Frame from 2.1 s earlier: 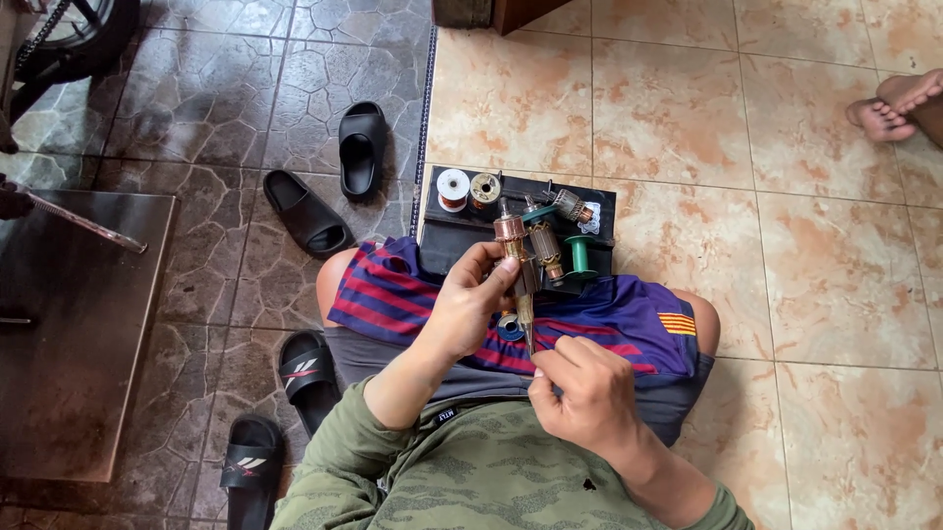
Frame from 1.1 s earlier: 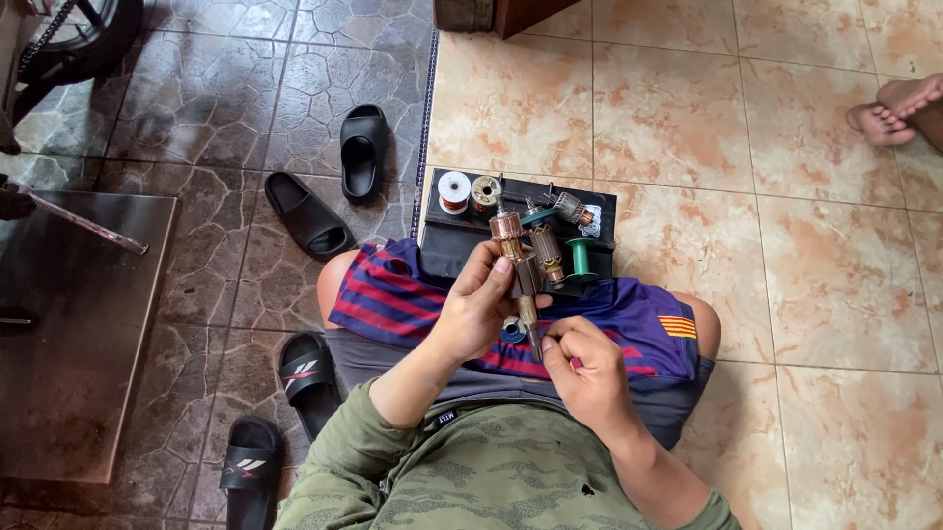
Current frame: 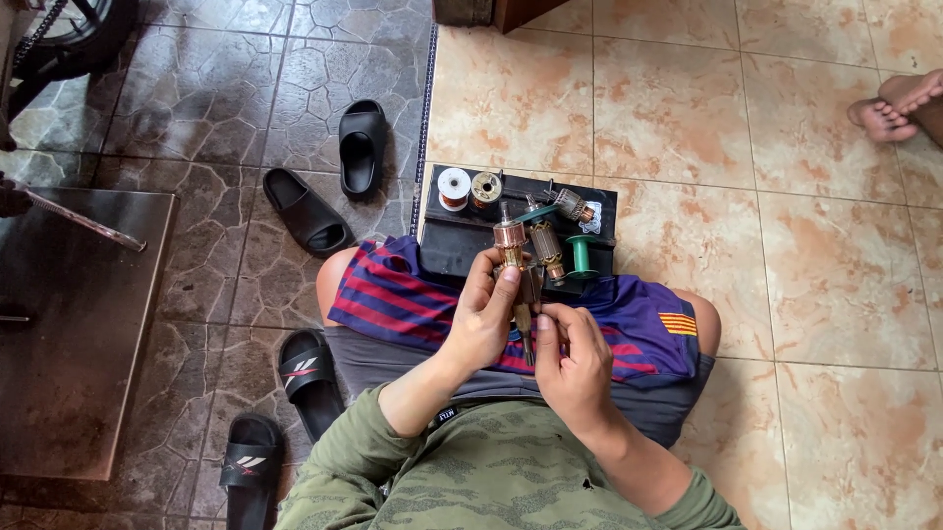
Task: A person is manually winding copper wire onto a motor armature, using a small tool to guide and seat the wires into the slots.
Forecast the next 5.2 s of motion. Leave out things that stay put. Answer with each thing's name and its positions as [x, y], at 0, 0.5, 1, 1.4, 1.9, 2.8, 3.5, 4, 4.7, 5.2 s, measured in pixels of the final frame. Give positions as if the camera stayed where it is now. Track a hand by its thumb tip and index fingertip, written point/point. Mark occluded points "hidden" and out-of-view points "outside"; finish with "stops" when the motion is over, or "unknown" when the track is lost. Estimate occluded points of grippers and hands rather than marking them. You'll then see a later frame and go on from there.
motor armature with copper commutator and long shaft: [519, 277] [517, 278] [535, 301] [543, 310] [537, 304] [528, 303] [524, 295] [539, 318] [540, 316] [534, 308]
left hand: [509, 269]/[523, 256] [512, 270]/[520, 255] [536, 294]/[539, 284] [550, 316]/[552, 292] [541, 314]/[548, 277] [519, 297]/[532, 275] [518, 291]/[524, 278] [538, 312]/[548, 299] [543, 328]/[548, 302] [533, 315]/[540, 291]
right hand: [539, 317]/[539, 306] [536, 325]/[529, 315] [547, 322]/[541, 318] [560, 305]/[559, 303] [565, 306]/[563, 306] [549, 322]/[549, 320] [540, 348]/[537, 336] [551, 323]/[547, 320] [552, 308]/[552, 305] [559, 309]/[556, 306]

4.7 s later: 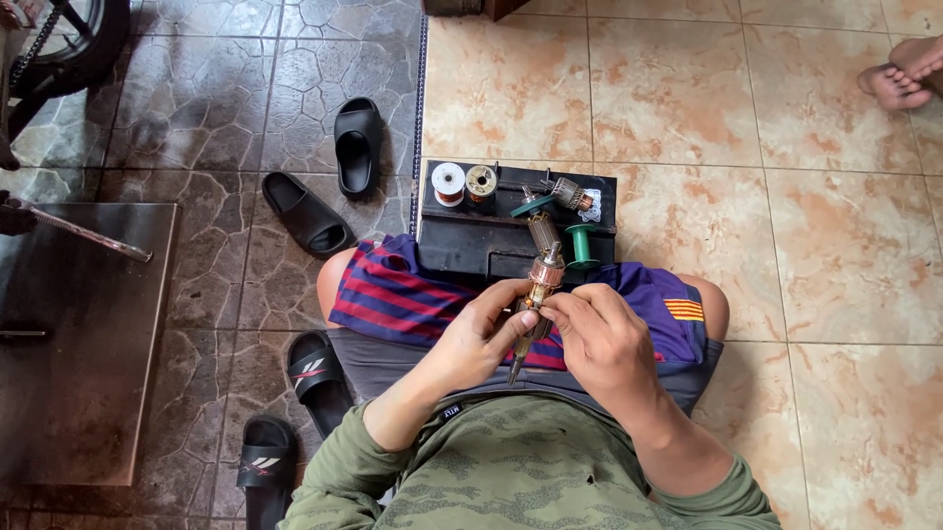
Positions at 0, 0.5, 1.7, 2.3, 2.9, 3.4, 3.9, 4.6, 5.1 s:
motor armature with copper commutator and long shaft: [535, 312] [529, 303] [532, 301] [531, 312] [522, 302] [516, 286] [517, 285] [513, 283] [529, 299]
left hand: [537, 324]/[543, 297] [528, 311]/[535, 285] [532, 294]/[536, 277] [535, 309]/[538, 293] [523, 297]/[529, 278] [502, 274]/[514, 261] [500, 277]/[517, 265] [503, 275]/[513, 262] [532, 293]/[528, 280]
right hand: [545, 303]/[545, 301] [553, 304]/[550, 301] [538, 315]/[534, 314] [541, 298]/[544, 296] [546, 298]/[542, 293] [534, 321]/[532, 318] [540, 352]/[537, 333] [541, 344]/[535, 343] [532, 333]/[522, 337]

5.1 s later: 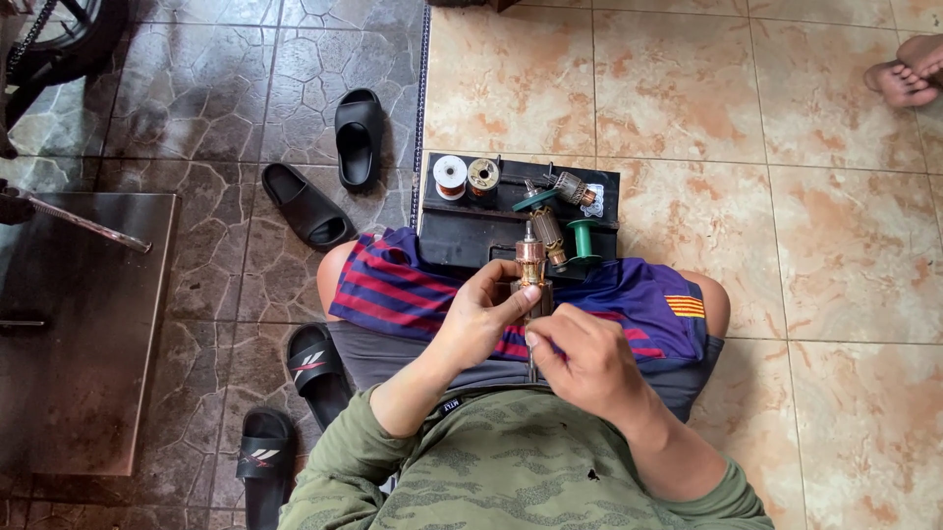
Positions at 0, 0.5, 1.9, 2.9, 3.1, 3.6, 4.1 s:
motor armature with copper commutator and long shaft: [532, 296] [539, 309] [516, 281] [533, 311] [532, 306] [525, 294] [523, 281]
left hand: [535, 290]/[531, 276] [546, 302]/[546, 288] [507, 272]/[512, 262] [539, 313]/[537, 296] [539, 304]/[539, 288] [524, 289]/[529, 274] [512, 268]/[523, 257]
right hand: [535, 330]/[526, 333] [556, 297]/[548, 298] [532, 328]/[527, 327] [545, 295]/[545, 295] [553, 293]/[550, 291] [546, 302]/[545, 302] [541, 322]/[538, 323]

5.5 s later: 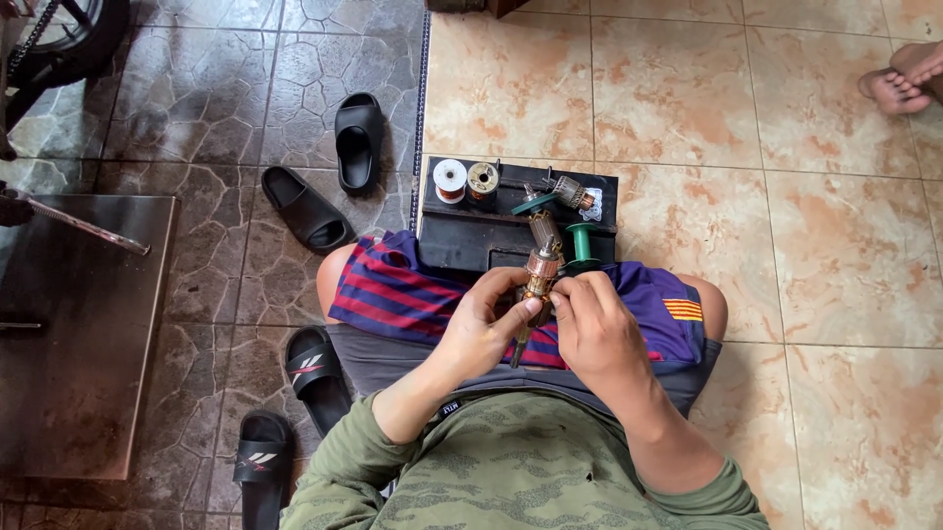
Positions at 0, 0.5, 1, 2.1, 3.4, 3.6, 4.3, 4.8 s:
motor armature with copper commutator and long shaft: [533, 302] [524, 287] [512, 270] [488, 242] [521, 234] [527, 232] stops
left hand: [543, 310]/[538, 286] [515, 279]/[525, 264] [522, 277]/[520, 252] [500, 259]/[497, 207] [517, 271]/[516, 203] [523, 266]/[522, 199] [526, 254]/[517, 207] [532, 256]/[526, 205]
right hand: [553, 294]/[555, 292] [544, 303]/[543, 301] [554, 315]/[555, 302] [583, 353]/[569, 350] [538, 258]/[552, 246] [545, 260]/[560, 244] [547, 274]/[550, 256] [543, 269]/[536, 258]

